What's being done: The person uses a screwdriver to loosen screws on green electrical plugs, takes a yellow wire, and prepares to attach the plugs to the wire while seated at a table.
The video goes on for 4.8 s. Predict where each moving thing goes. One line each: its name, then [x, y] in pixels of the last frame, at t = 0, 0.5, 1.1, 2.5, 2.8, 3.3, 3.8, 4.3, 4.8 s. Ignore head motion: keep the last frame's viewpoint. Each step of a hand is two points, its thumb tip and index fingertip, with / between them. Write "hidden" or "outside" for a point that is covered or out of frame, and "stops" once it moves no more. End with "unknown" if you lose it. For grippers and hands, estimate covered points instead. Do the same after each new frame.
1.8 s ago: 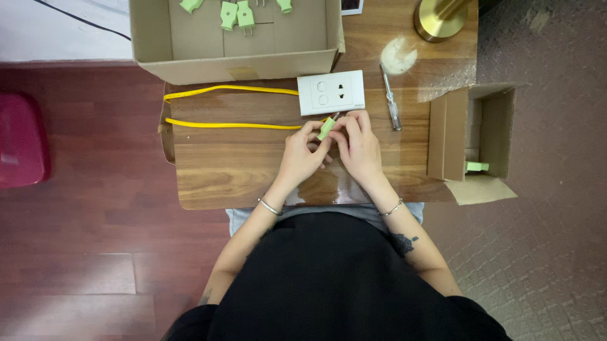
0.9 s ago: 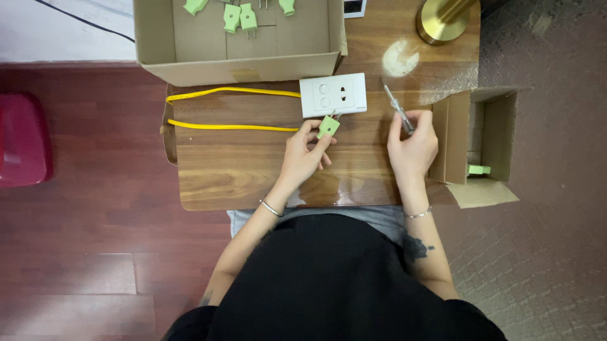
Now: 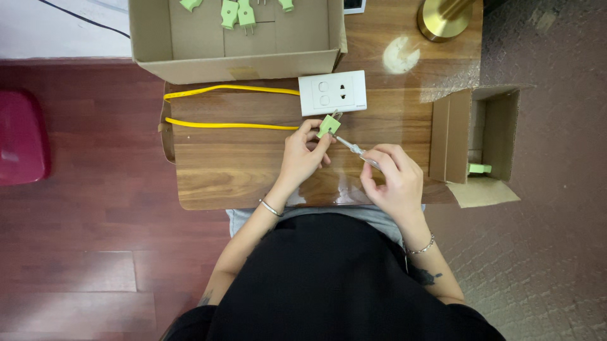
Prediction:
right hand: [368, 163]/[364, 157] [371, 162]/[363, 157] [359, 157]/[363, 148] [366, 154]/[366, 147] [357, 157]/[363, 146] [360, 151]/[363, 142] [361, 152]/[364, 147] [361, 156]/[364, 146] [360, 150]/[363, 142]

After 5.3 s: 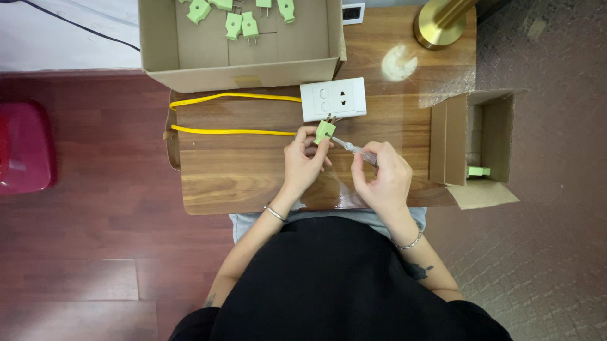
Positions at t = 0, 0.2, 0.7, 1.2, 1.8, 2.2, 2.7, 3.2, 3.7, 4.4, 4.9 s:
right hand: [359, 156]/[362, 151] [356, 151]/[362, 149] [362, 159]/[365, 154] [361, 152]/[370, 155] [363, 156]/[363, 152] [360, 152]/[367, 155] [365, 160]/[367, 153] [364, 159]/[365, 153] [363, 161]/[362, 154] [351, 155]/[358, 153] [347, 152]/[362, 161]

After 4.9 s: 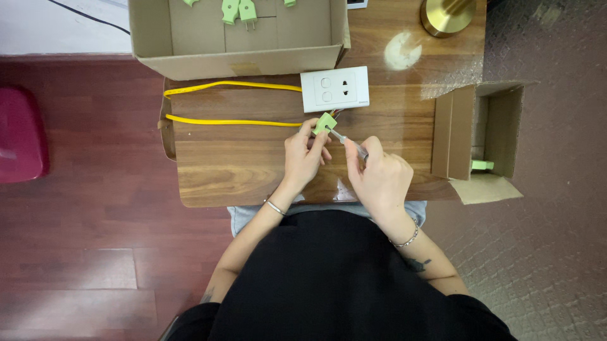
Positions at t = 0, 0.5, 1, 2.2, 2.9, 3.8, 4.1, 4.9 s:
clear-handled screwdriver: [349, 143] [349, 144] [362, 140] [382, 108] stops
green two-pin plug: [324, 123] [325, 123] [324, 120] [327, 128] [511, 167] [487, 166] [490, 167] hidden
left hand: [323, 133]/[324, 122] [322, 132]/[325, 122] [323, 129]/[323, 119] [329, 138]/[322, 127] [500, 177]/[521, 152] [466, 162]/[470, 167] [469, 157]/[475, 164] [368, 70]/[371, 70]
right hand: [348, 145]/[364, 154] [348, 144]/[363, 157] [366, 141]/[371, 145] [383, 117]/[395, 109] [400, 112]/[403, 105] stops

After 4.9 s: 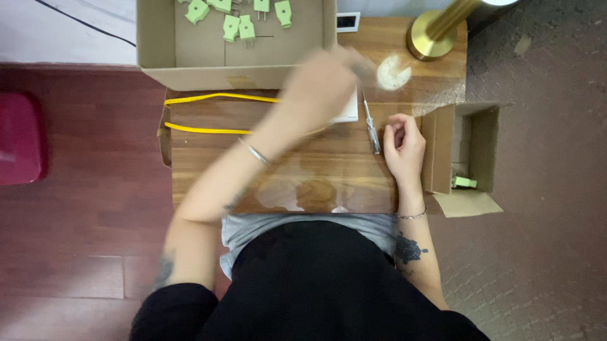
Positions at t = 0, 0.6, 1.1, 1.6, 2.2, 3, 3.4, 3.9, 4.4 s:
clear-handled screwdriver: [370, 124] [370, 124] [370, 124] [370, 124] [370, 124] [370, 125] [375, 129] [381, 139] [347, 137]
green two-pin plug: [283, 12] hidden hidden [328, 106] [327, 150] stops
left hand: [356, 86]/[359, 87] [292, 25]/[284, 13] [292, 28]/[294, 17] [327, 121]/[337, 93] [327, 161]/[331, 139] [331, 158]/[327, 143] stops
right hand: [389, 128]/[391, 121] [391, 127]/[391, 123] [391, 127]/[391, 122] [391, 129]/[391, 124] [389, 130]/[389, 123] [368, 133]/[379, 129] [373, 140]/[385, 140] [371, 136]/[382, 132] [335, 138]/[343, 132]

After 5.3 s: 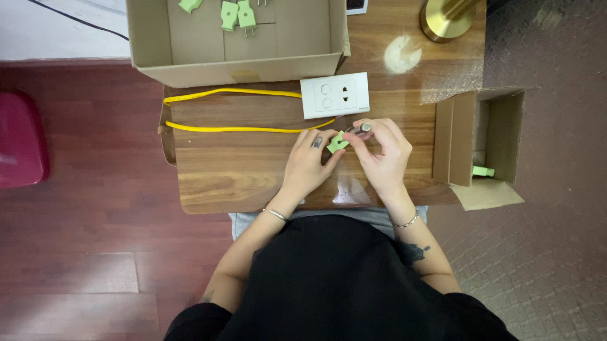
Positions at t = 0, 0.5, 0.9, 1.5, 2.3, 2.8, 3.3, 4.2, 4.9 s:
clear-handled screwdriver: [357, 132] [358, 133] [356, 133] [359, 133] [356, 134] [355, 134] [349, 149] [353, 139] [357, 140]
right hand: [345, 131]/[354, 127] [346, 131]/[355, 128] [345, 131]/[353, 128] [347, 129]/[356, 129] [344, 131]/[353, 129] [344, 137]/[342, 131] [336, 155]/[344, 136] [338, 146]/[348, 132] [339, 145]/[350, 133]

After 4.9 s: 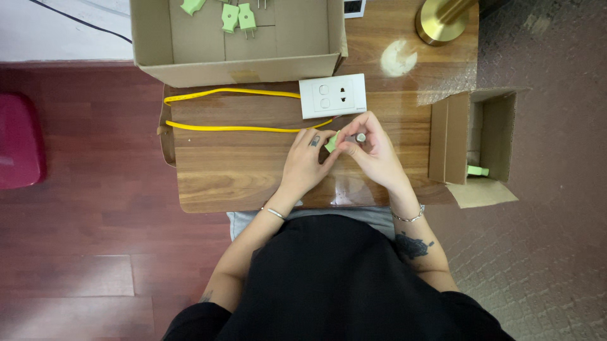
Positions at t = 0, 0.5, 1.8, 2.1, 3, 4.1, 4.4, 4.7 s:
right hand: [338, 143]/[348, 131] [350, 136]/[336, 123] [336, 147]/[347, 129] [334, 146]/[339, 134] [333, 149]/[345, 138] [350, 135]/[341, 123] stops

